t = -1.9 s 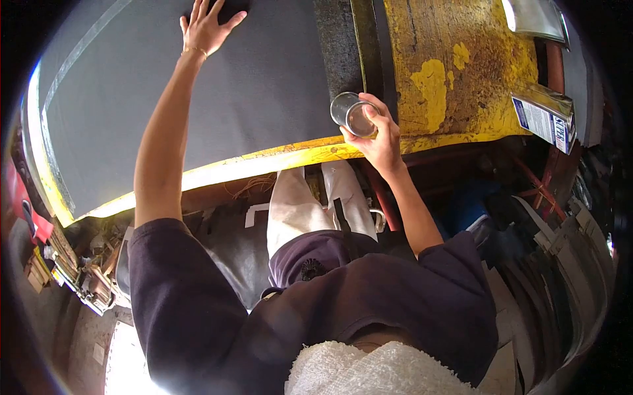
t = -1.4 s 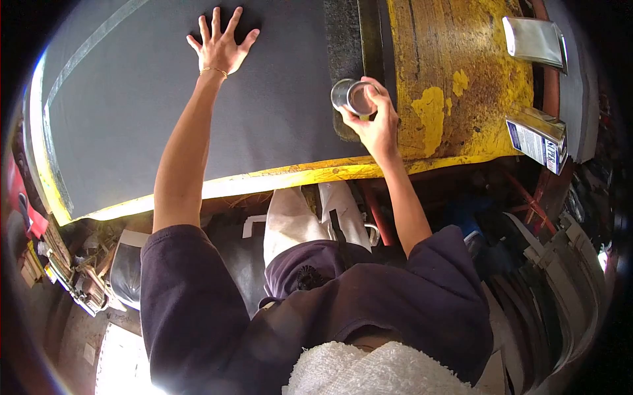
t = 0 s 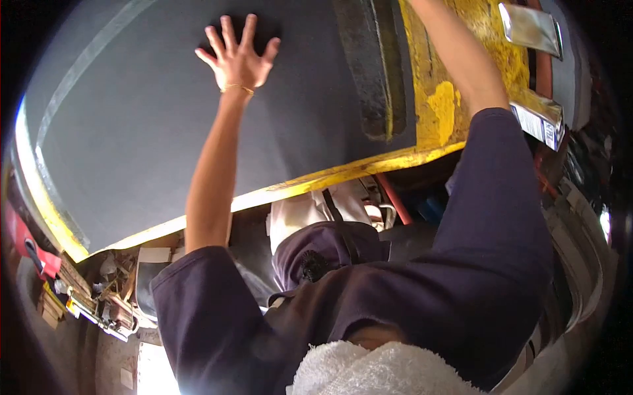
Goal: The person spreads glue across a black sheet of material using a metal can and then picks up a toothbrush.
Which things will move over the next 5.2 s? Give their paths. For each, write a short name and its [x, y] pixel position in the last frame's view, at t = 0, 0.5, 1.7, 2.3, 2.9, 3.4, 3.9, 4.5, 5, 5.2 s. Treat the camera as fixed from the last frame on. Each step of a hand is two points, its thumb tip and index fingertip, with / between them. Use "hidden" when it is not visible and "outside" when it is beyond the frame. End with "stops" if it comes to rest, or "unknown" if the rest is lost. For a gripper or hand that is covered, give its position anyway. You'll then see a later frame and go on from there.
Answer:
small round metal can: hidden hidden outside [92, 44] [41, 133] [32, 162] [34, 173] [43, 144] [65, 92] [92, 57]

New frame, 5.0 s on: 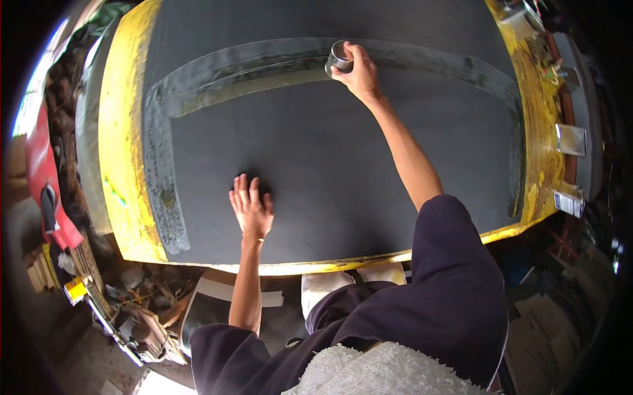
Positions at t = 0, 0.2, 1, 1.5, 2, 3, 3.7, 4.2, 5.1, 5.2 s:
small round metal can: [339, 58] [402, 66] [509, 95] [515, 100] [515, 111] [413, 77] [235, 95] [163, 124] [178, 126] [187, 121]
left hand: [266, 194]/[255, 178] [344, 176]/[341, 169] [470, 162]/[465, 145] [470, 161]/[464, 144] [471, 161]/[465, 145] [255, 195]/[242, 190] [248, 213]/[230, 201] stops
right hand: [332, 65]/[346, 45] [394, 70]/[410, 56] [504, 96]/[516, 90] [511, 100]/[521, 94] [510, 112]/[522, 106] [406, 83]/[422, 67] [232, 104]/[232, 79] [163, 133]/[156, 113] [181, 135]/[171, 116] [191, 130]/[180, 110]

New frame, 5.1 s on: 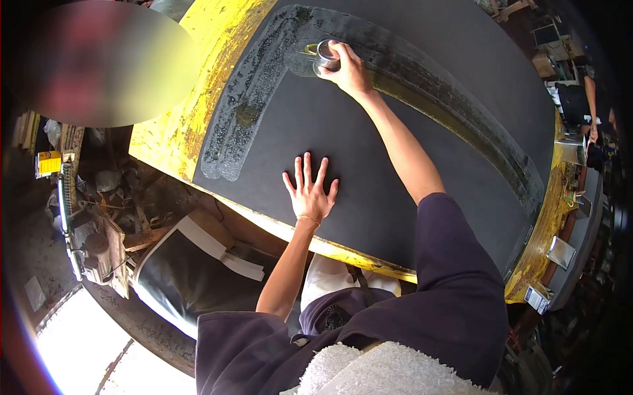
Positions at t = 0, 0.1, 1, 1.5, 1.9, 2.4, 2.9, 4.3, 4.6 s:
small round metal can: [326, 57] [341, 61] [470, 136] [507, 175] [522, 193] [530, 209] [536, 215] [497, 145] [464, 113]
left hand: [334, 180]/[325, 157] [335, 180]/[325, 157] [334, 179]/[324, 157] [426, 208]/[432, 200] [474, 248]/[478, 239] [472, 247]/[476, 237] unknown
right hand: [320, 68]/[330, 44] [335, 71]/[346, 48] [463, 140]/[479, 132] [501, 176]/[515, 171] [517, 194]/[529, 190] [526, 210]/[537, 207] [533, 214]/[545, 211] [491, 143]/[508, 137] [456, 113]/[476, 103]

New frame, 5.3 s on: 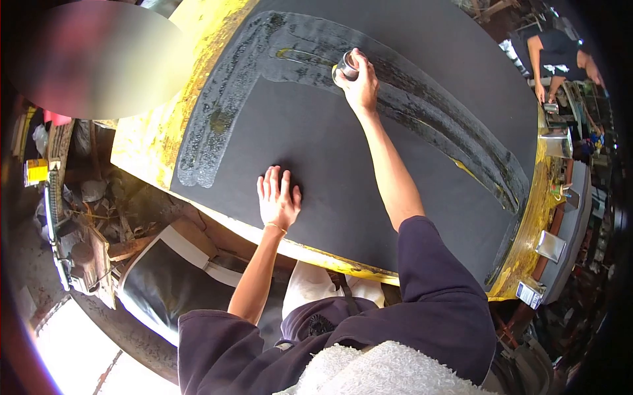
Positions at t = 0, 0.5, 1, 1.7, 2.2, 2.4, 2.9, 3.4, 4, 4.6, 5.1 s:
small round metal can: [347, 66] [300, 47] [297, 65] [410, 119] [473, 166] [491, 183] [511, 205] [517, 217] [518, 222] [516, 230] [505, 210]
left hand: [295, 187]/[286, 170] [295, 187]/[286, 170] [295, 186]/[286, 170] [302, 187]/[295, 173] [417, 227]/[417, 214] stops
right hand: [336, 70]/[354, 51] [291, 53]/[306, 31] [287, 78]/[297, 52] [396, 125]/[416, 106] [464, 166]/[483, 156] [484, 182]/[501, 175] [505, 205]/[519, 201] [514, 215]/[526, 213] [515, 221]/[527, 218] [512, 228]/[525, 225] [500, 208]/[515, 204]

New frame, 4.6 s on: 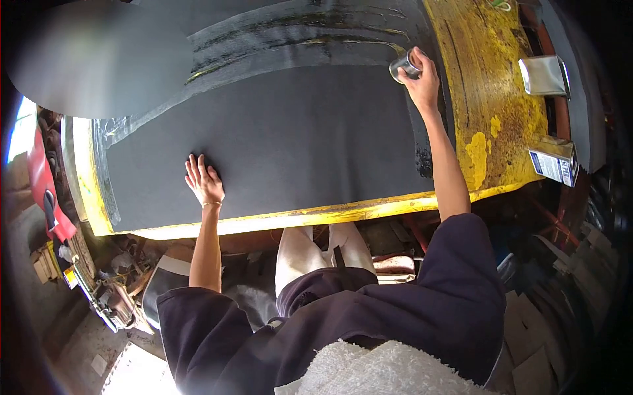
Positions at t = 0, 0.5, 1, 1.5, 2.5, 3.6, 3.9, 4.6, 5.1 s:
small round metal can: [405, 65] [318, 57] [208, 81] [139, 120] [95, 160] [118, 109] [144, 85] [246, 36] [312, 21]
left hand: [208, 166]/[200, 154] [210, 167]/[201, 155] [207, 171]/[197, 160] [135, 202]/[132, 198] [136, 203]/[132, 197] [130, 191]/[128, 191] [132, 191]/[130, 191] [263, 148]/[257, 134] [265, 149]/[259, 133]
right hand: [398, 68]/[413, 47] [312, 62]/[321, 37] [207, 87]/[206, 63] [143, 123]/[132, 108] [99, 166]/[88, 157] [119, 111]/[111, 99] [144, 88]/[139, 72] [244, 40]/[248, 17] [306, 26]/[315, 4]

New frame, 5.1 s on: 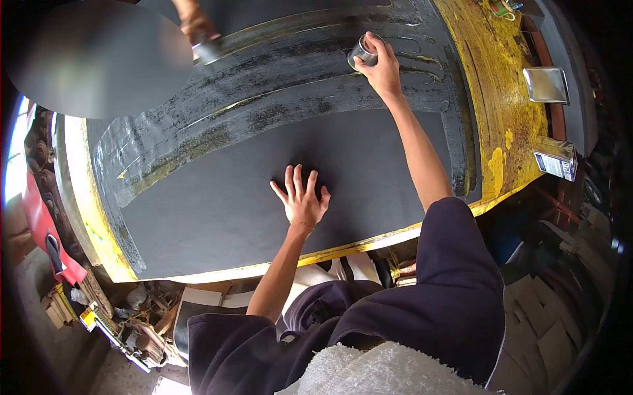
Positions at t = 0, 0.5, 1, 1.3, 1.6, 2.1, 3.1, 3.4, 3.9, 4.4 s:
small round metal can: [363, 52] [421, 52] [449, 61] [399, 63] [315, 71] [207, 110] [108, 185] [103, 195] [110, 224] [113, 226]
left hand: [321, 188]/[313, 172] [321, 187]/[312, 172] [321, 188]/[312, 172] [321, 187]/[313, 172] [322, 187]/[314, 172] [173, 253]/[166, 249] [172, 257]/[163, 251] stops
right hand: [356, 57]/[367, 33] [415, 53]/[429, 35] [443, 60]/[458, 46] [394, 61]/[412, 45] [307, 76]/[321, 52] [202, 113]/[204, 89] [109, 187]/[99, 176] [104, 198]/[94, 188] [115, 227]/[101, 222] [117, 228]/[104, 223]

